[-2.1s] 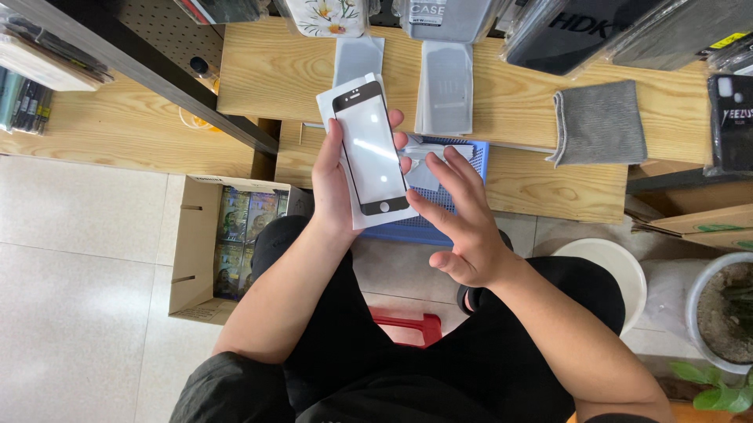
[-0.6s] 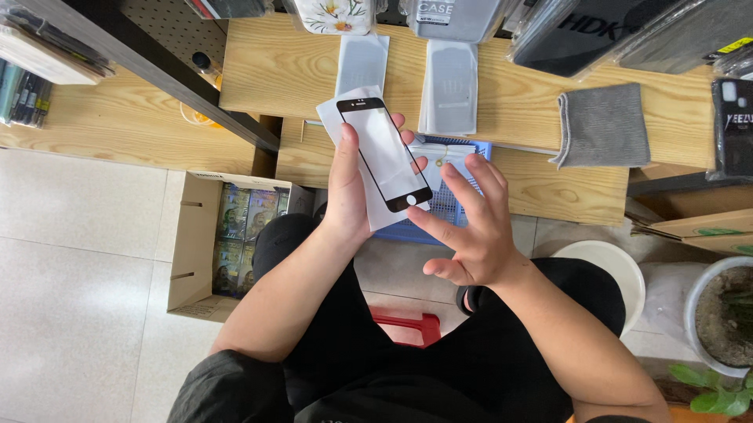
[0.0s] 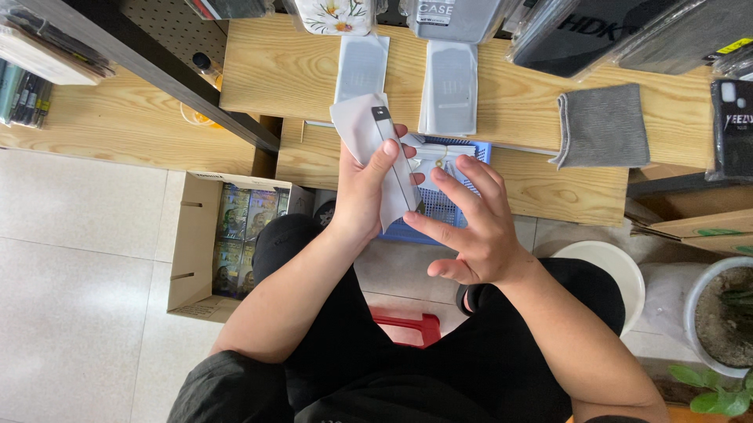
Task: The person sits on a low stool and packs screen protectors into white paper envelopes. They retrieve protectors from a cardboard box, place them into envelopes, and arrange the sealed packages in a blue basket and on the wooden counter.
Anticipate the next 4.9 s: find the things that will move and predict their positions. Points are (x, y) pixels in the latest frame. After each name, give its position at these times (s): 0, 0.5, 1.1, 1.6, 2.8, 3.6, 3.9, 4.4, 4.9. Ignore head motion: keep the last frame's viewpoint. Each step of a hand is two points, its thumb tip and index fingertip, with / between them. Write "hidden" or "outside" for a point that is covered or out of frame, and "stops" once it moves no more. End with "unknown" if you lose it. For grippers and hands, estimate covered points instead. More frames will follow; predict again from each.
clear screen protector with black border: (400, 161) (438, 182) (460, 193) (515, 195) (518, 191) (538, 151) (492, 165) (458, 196) hidden
white paper envelope: (371, 155) (412, 167) (440, 187) (415, 167) (428, 179) (441, 177) (453, 189) (449, 211) (446, 213)
left hand: (395, 142)/(385, 126) (453, 205)/(416, 120) (478, 234)/(455, 139) (408, 165)/(433, 134) (424, 163)/(420, 172) (433, 185)/(443, 177) (452, 191)/(448, 184) stops
right hand: (429, 283)/(405, 221) (464, 255)/(442, 188) (471, 200)/(492, 129) (575, 160)/(520, 116) (570, 180)/(530, 121) (596, 139)/(603, 103) (515, 166)/(544, 126) (472, 181)/(480, 151) (460, 193)/(474, 176)

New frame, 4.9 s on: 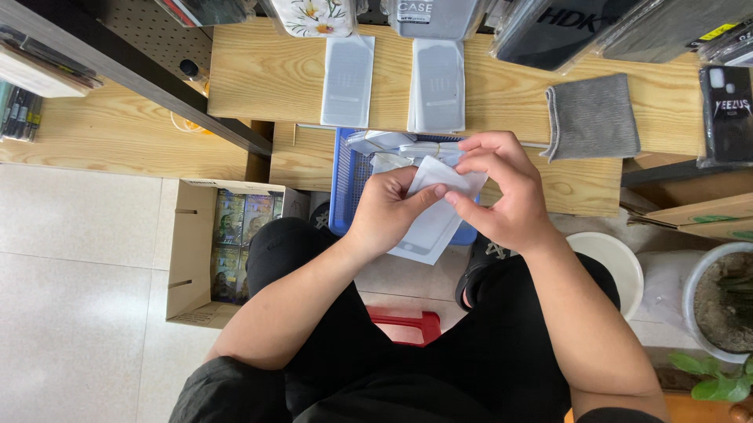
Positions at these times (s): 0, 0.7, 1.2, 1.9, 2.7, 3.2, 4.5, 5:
white paper envelope: (435, 211) (431, 214) (412, 189) (409, 169) (445, 200) (422, 171) (352, 78) (350, 81)
left hand: (438, 188)/(437, 188) (441, 190)/(439, 187) (418, 165)/(412, 163) (389, 145)/(389, 159) (441, 183)/(419, 198) (410, 152)/(411, 168) (344, 95)/(331, 81) (362, 100)/(328, 80)
right hand: (447, 191)/(460, 173) (442, 201)/(446, 180) (455, 184)/(459, 155) (399, 225)/(398, 241) (465, 170)/(466, 177) (428, 175)/(428, 178) (436, 123)/(471, 95) (447, 117)/(466, 103)

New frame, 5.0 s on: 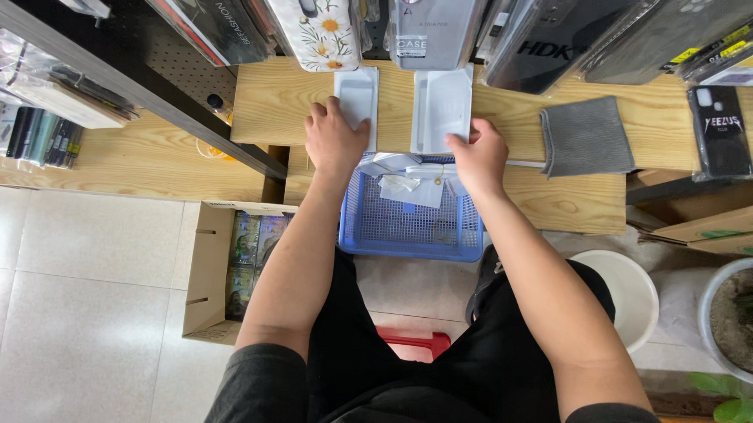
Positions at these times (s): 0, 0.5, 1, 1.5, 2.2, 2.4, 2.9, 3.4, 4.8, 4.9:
white paper envelope: (445, 110) (441, 137) (419, 196) (410, 200) (457, 265) (455, 266) (441, 256) (431, 241) (386, 196) (387, 194)
black HD screen protector: hidden hidden hidden (414, 183) (479, 223) (532, 182) (462, 223) (438, 243) (392, 196) (394, 197)
left hand: (368, 125)/(337, 108) (368, 111)/(351, 100) (415, 159)/(452, 168) (411, 166)/(444, 181) (461, 232)/(503, 244) (460, 225)/(504, 247) (430, 204)/(491, 226) (419, 193)/(475, 218) (355, 154)/(424, 163) (357, 152)/(426, 165)
right hand: (446, 138)/(463, 125) (442, 177)/(442, 174) (408, 236)/(410, 259) (407, 243)/(402, 247) (525, 181)/(485, 161) (614, 137)/(566, 123) (535, 159)/(489, 159) (512, 186)/(471, 154) (397, 309)/(370, 258) (409, 305)/(378, 252)

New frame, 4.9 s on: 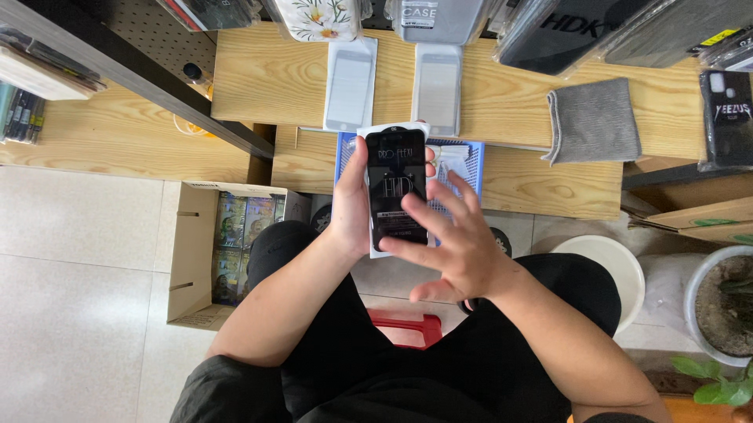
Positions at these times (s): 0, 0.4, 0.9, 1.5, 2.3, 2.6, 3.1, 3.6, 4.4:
white paper envelope: (394, 190) (422, 218) (399, 196) (394, 193) (420, 212) (402, 199) (427, 231) (422, 226) (413, 204)
black HD screen protector: (398, 189) (426, 219) (400, 195) (396, 192) (420, 218) (404, 199) (432, 237) (429, 227) (421, 212)
left hand: (357, 139)/(434, 154) (408, 162)/(463, 181) (365, 140)/(428, 151) (354, 131)/(430, 147) (398, 153)/(458, 168) (367, 147)/(426, 134) (417, 173)/(461, 186) (418, 182)/(458, 189) (400, 150)/(427, 163)
right hand: (413, 307)/(380, 250) (447, 229)/(441, 158) (395, 292)/(370, 235) (407, 303)/(375, 250) (430, 285)/(408, 222) (397, 304)/(366, 253) (433, 258)/(414, 199) (457, 232)/(451, 159) (444, 234)/(454, 146)

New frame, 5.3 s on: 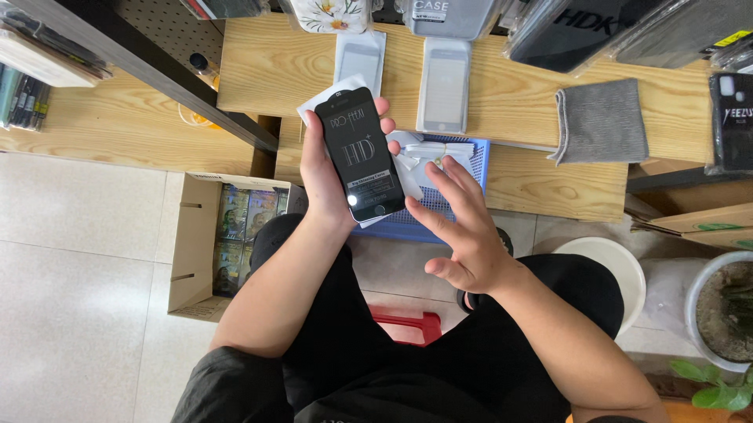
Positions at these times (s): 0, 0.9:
white paper envelope: (356, 150) (371, 161)
black HD screen protector: (360, 154) (376, 161)

